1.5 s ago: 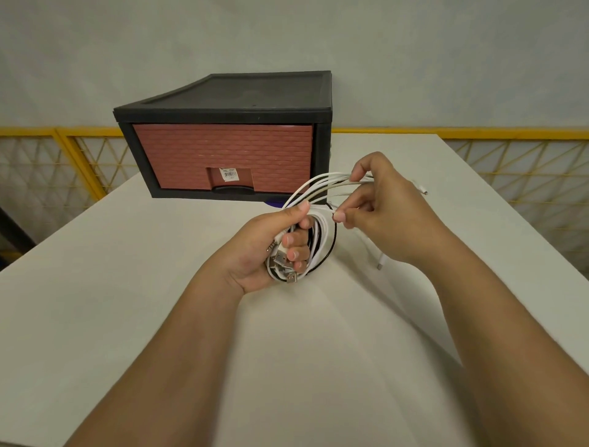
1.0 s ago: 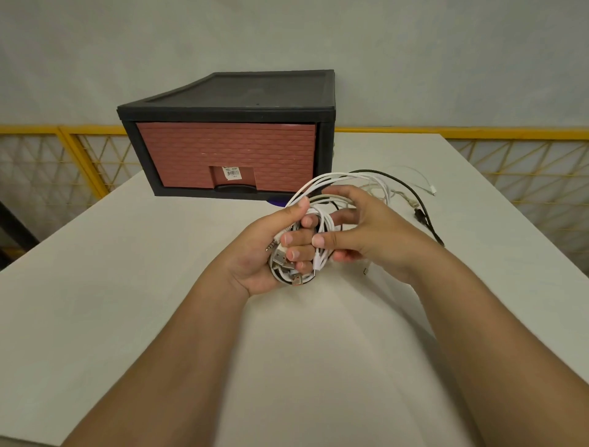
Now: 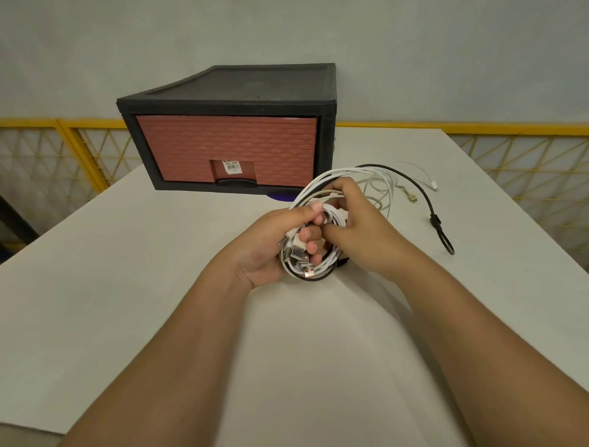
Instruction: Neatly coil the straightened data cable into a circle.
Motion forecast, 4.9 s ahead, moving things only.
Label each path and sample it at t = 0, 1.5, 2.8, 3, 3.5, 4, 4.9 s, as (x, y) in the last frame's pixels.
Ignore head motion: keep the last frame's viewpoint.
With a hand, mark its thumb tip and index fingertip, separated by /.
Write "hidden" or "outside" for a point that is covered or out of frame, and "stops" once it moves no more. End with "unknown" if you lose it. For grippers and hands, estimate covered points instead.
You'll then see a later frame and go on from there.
bundle of white, black and beige data cables: (318, 229) (315, 227) (294, 209) (293, 208) (295, 211) (297, 214) (270, 200)
left hand: (322, 203)/(320, 222) (322, 208)/(320, 223) (289, 182)/(290, 197) (285, 182)/(288, 196) (287, 182)/(288, 199) (293, 187)/(293, 202) (253, 177)/(254, 186)
right hand: (319, 223)/(314, 193) (324, 211)/(321, 199) (397, 181)/(392, 205) (403, 172)/(398, 194) (335, 177)/(337, 202) (334, 193)/(325, 212) (307, 243)/(302, 246)

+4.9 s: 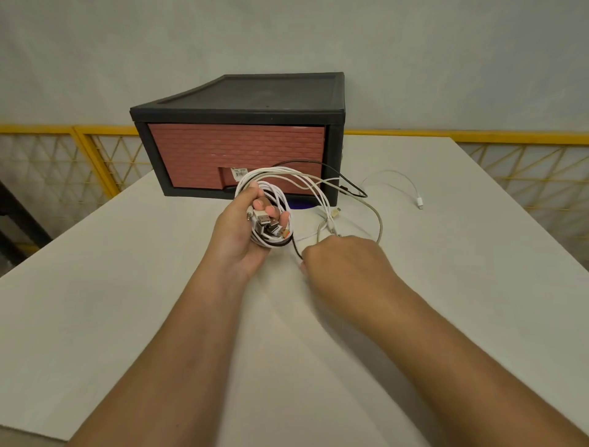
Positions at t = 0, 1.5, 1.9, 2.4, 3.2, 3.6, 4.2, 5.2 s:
bundle of white, black and beige data cables: (278, 208) (302, 222) (302, 217) (305, 219) (281, 208) (281, 207) (284, 207) (309, 227)
left hand: (262, 185)/(262, 194) (299, 191)/(299, 209) (297, 189)/(298, 205) (301, 192)/(303, 208) (272, 185)/(273, 196) (273, 186)/(275, 195) (277, 186)/(279, 198) (312, 205)/(310, 220)
right hand: (315, 252)/(309, 255) (327, 214)/(311, 213) (304, 211)/(297, 231) (311, 223)/(299, 220) (286, 236)/(296, 218) (282, 245)/(286, 239) (278, 239)/(288, 244) (325, 209)/(327, 204)

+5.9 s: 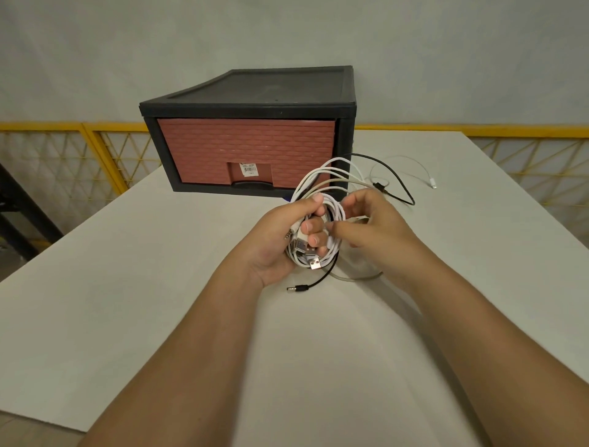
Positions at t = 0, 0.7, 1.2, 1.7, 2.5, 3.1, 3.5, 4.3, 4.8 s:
bundle of white, black and beige data cables: (320, 221) (326, 226) (313, 215) (308, 212) (311, 208) (320, 210) (310, 209) (310, 211) (304, 210)
left hand: (325, 196)/(322, 213) (332, 204)/(329, 222) (309, 188)/(310, 203) (305, 186)/(306, 201) (314, 186)/(317, 202) (320, 188)/(322, 205) (306, 181)/(308, 197) (306, 185)/(309, 199) (293, 172)/(304, 196)
right hand: (328, 225)/(336, 205) (324, 233)/(322, 216) (325, 220)/(340, 201) (319, 235)/(327, 219) (326, 226)/(323, 228) (324, 240)/(331, 226) (330, 223)/(331, 214) (340, 206)/(330, 213) (361, 190)/(347, 204)

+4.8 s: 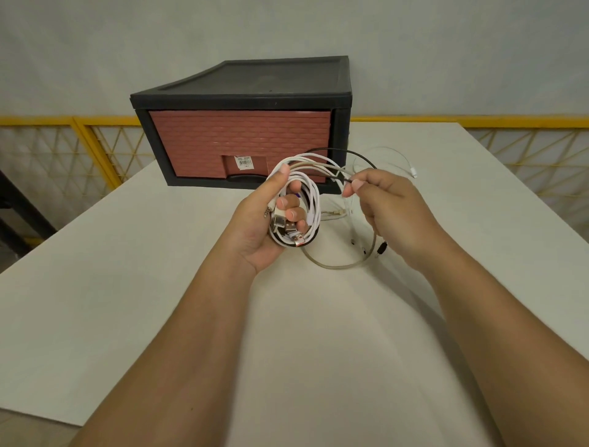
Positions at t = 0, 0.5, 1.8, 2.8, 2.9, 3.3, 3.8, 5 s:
bundle of white, black and beige data cables: (300, 203) (294, 200) (326, 221) (315, 214) (316, 214) (308, 209) (300, 206) (294, 207)
left hand: (289, 164)/(300, 188) (285, 168)/(297, 183) (334, 194)/(339, 212) (317, 183)/(312, 201) (318, 184)/(314, 202) (304, 178)/(307, 195) (293, 173)/(307, 189) (286, 173)/(302, 184)
right hand: (357, 181)/(343, 196) (336, 207)/(327, 223) (322, 219)/(319, 217) (344, 197)/(328, 207) (352, 208)/(333, 205) (348, 199)/(339, 207) (324, 233)/(325, 245) (329, 246)/(322, 250)

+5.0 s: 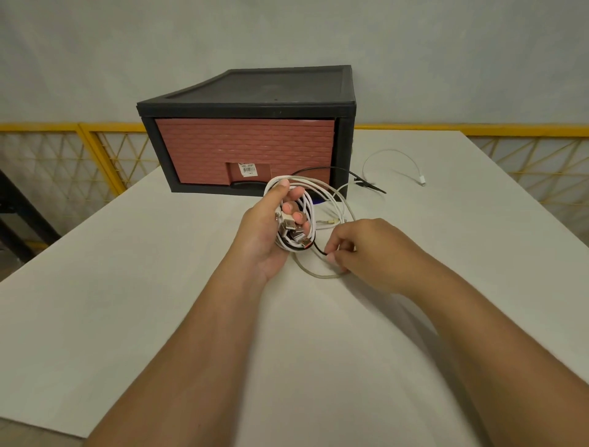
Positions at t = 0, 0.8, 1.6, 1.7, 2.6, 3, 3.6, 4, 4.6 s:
bundle of white, black and beige data cables: (298, 215) (304, 204) (314, 219) (306, 219) (322, 223) (328, 224) (323, 223) (328, 231) (301, 214)
left hand: (290, 181)/(306, 192) (314, 198)/(319, 210) (323, 209)/(331, 217) (312, 198)/(325, 204) (329, 204)/(347, 205) (333, 200)/(354, 208) (323, 195)/(342, 202) (333, 203)/(350, 212) (282, 170)/(304, 188)
right hand: (333, 254)/(326, 258) (304, 240)/(298, 234) (310, 235)/(311, 227) (309, 238)/(310, 229) (316, 222)/(330, 200) (320, 229)/(333, 208) (362, 186)/(358, 171) (361, 187)/(348, 188) (380, 186)/(374, 203)

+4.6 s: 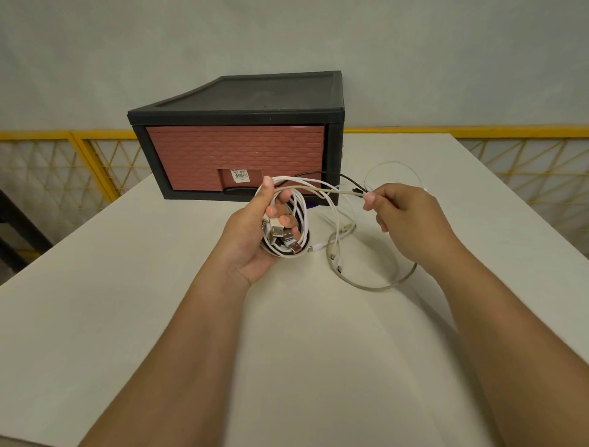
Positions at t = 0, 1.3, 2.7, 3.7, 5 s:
bundle of white, black and beige data cables: (292, 219) (312, 235) (324, 248) (292, 223) (280, 221)
left hand: (272, 176)/(294, 194) (317, 197)/(327, 219) (336, 218)/(345, 235) (280, 184)/(300, 194) (257, 178)/(283, 189)
right hand: (369, 190)/(364, 207) (339, 199)/(332, 184) (335, 196)/(327, 202) (334, 241)/(321, 241) (286, 250)/(292, 247)

